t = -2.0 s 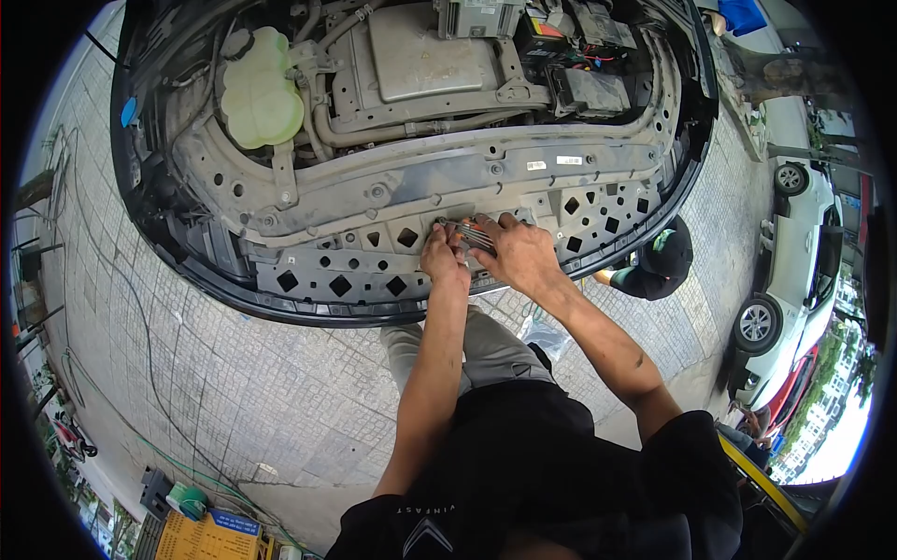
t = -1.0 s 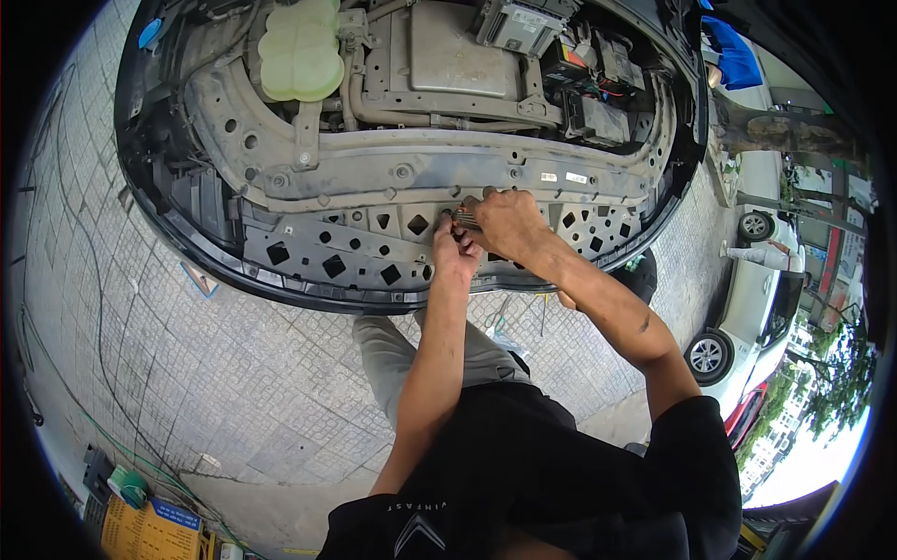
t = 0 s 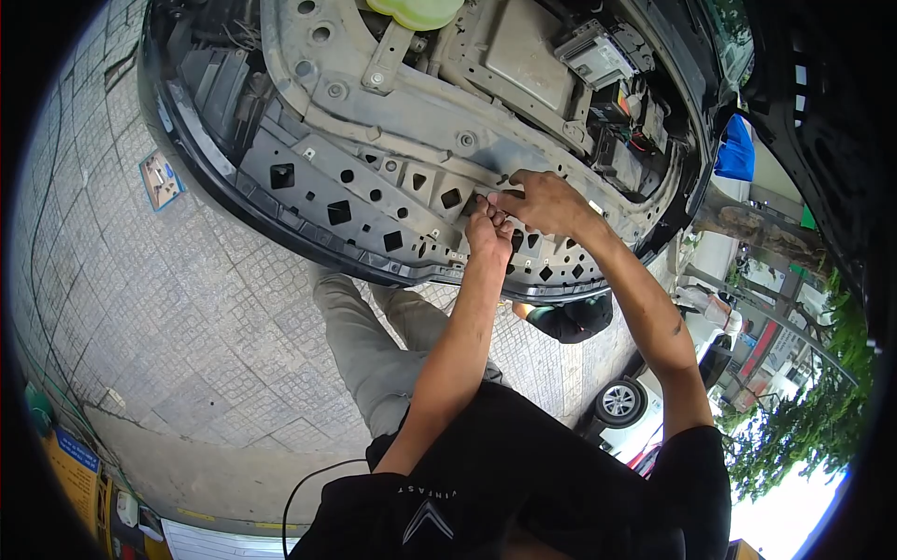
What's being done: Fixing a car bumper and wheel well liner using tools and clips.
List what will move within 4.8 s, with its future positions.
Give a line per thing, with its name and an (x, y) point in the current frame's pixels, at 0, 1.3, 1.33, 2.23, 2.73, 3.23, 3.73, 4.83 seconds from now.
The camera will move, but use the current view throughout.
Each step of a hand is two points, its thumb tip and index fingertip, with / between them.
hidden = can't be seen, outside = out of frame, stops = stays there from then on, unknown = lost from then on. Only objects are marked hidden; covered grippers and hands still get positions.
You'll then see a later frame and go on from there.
orange folding hex key set: (513, 196) (507, 200) (505, 199) (519, 198) (520, 203) (527, 202) (520, 207) (525, 211)
right hand: (503, 204)/(523, 194) (519, 218)/(507, 200) (517, 217)/(506, 201) (530, 207)/(531, 191) (533, 211)/(528, 185) (536, 209)/(533, 187) (533, 217)/(523, 193) (523, 205)/(535, 183)

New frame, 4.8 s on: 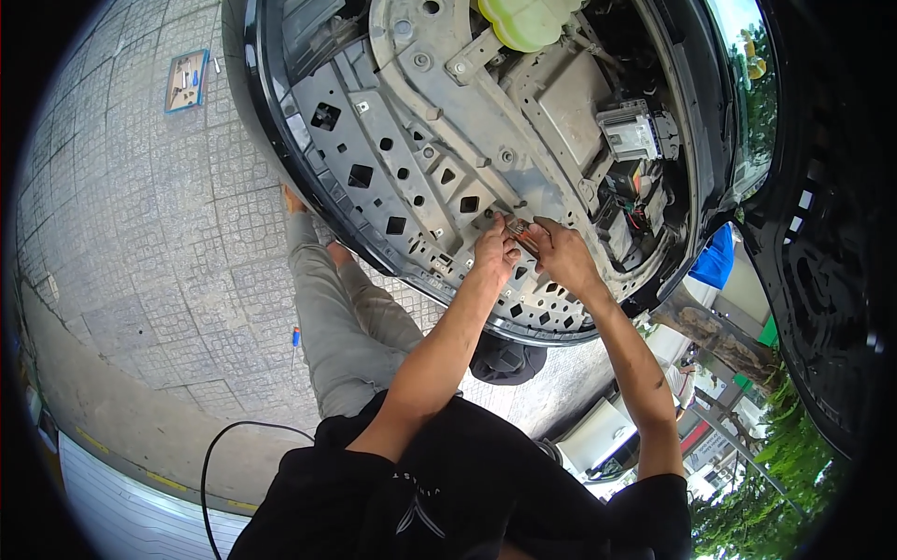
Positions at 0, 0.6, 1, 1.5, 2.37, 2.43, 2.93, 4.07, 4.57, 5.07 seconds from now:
orange folding hex key set: (528, 239) (531, 239) (535, 235) (529, 230) (531, 234) (530, 234) (528, 241) (519, 224) (529, 237) (538, 233)
right hand: (530, 233)/(544, 219) (540, 234)/(546, 231) (529, 235)/(548, 234) (544, 229)/(540, 212) (523, 240)/(539, 232) (523, 248)/(538, 225) (528, 241)/(541, 217) (537, 240)/(530, 208) (532, 231)/(546, 232) (533, 221)/(528, 240)

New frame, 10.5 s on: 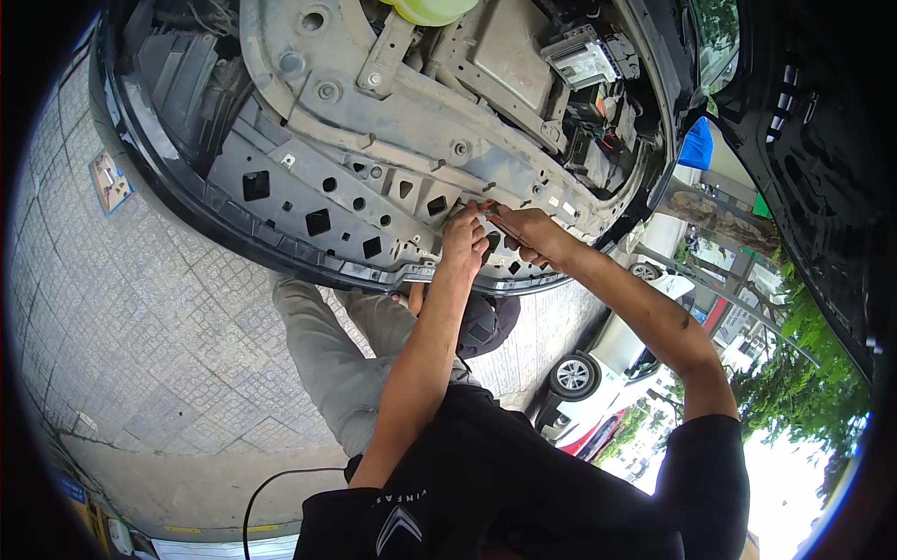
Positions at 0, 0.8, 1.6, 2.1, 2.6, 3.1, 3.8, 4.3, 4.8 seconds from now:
orange folding hex key set: (505, 224) (485, 209) (465, 257) (452, 287) (495, 322) (465, 353) (461, 350) (462, 346) (456, 344)
left hand: (472, 202)/(481, 208) (454, 204)/(452, 217) (227, 298)/(242, 293) (320, 246)/(316, 225) (508, 227)/(508, 217) (495, 201)/(493, 194) (504, 204)/(498, 196) (489, 191)/(492, 179) (494, 192)/(489, 181)
right hand: (497, 214)/(502, 236) (487, 230)/(492, 204) (480, 236)/(480, 231) (446, 305)/(448, 272) (492, 337)/(488, 315) (463, 363)/(459, 351) (459, 357)/(455, 347) (461, 353)/(455, 343) (457, 350)/(450, 339)

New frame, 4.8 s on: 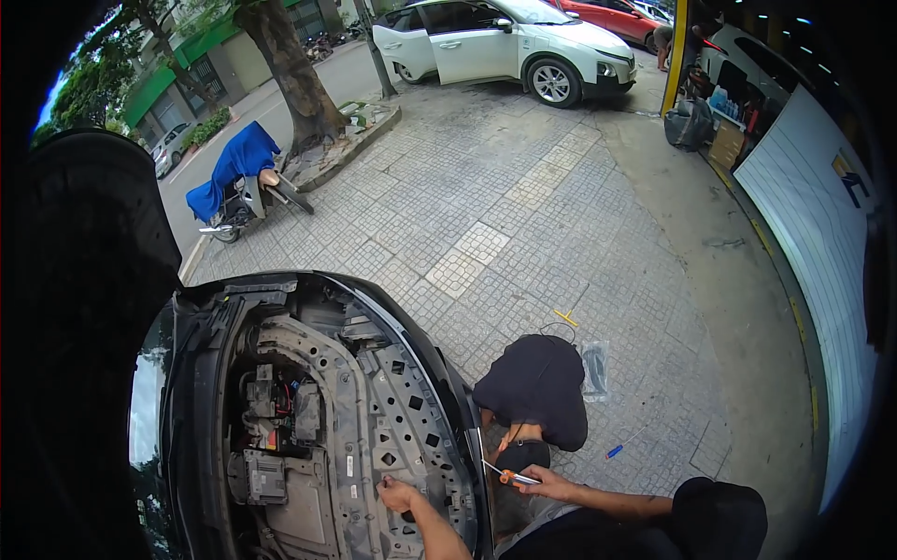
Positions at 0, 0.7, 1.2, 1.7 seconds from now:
orange folding hex key set: (519, 479) (524, 478) (529, 473) (459, 465)
right hand: (519, 489)/(518, 479) (523, 489)/(523, 477) (531, 483)/(528, 472) (469, 478)/(455, 453)

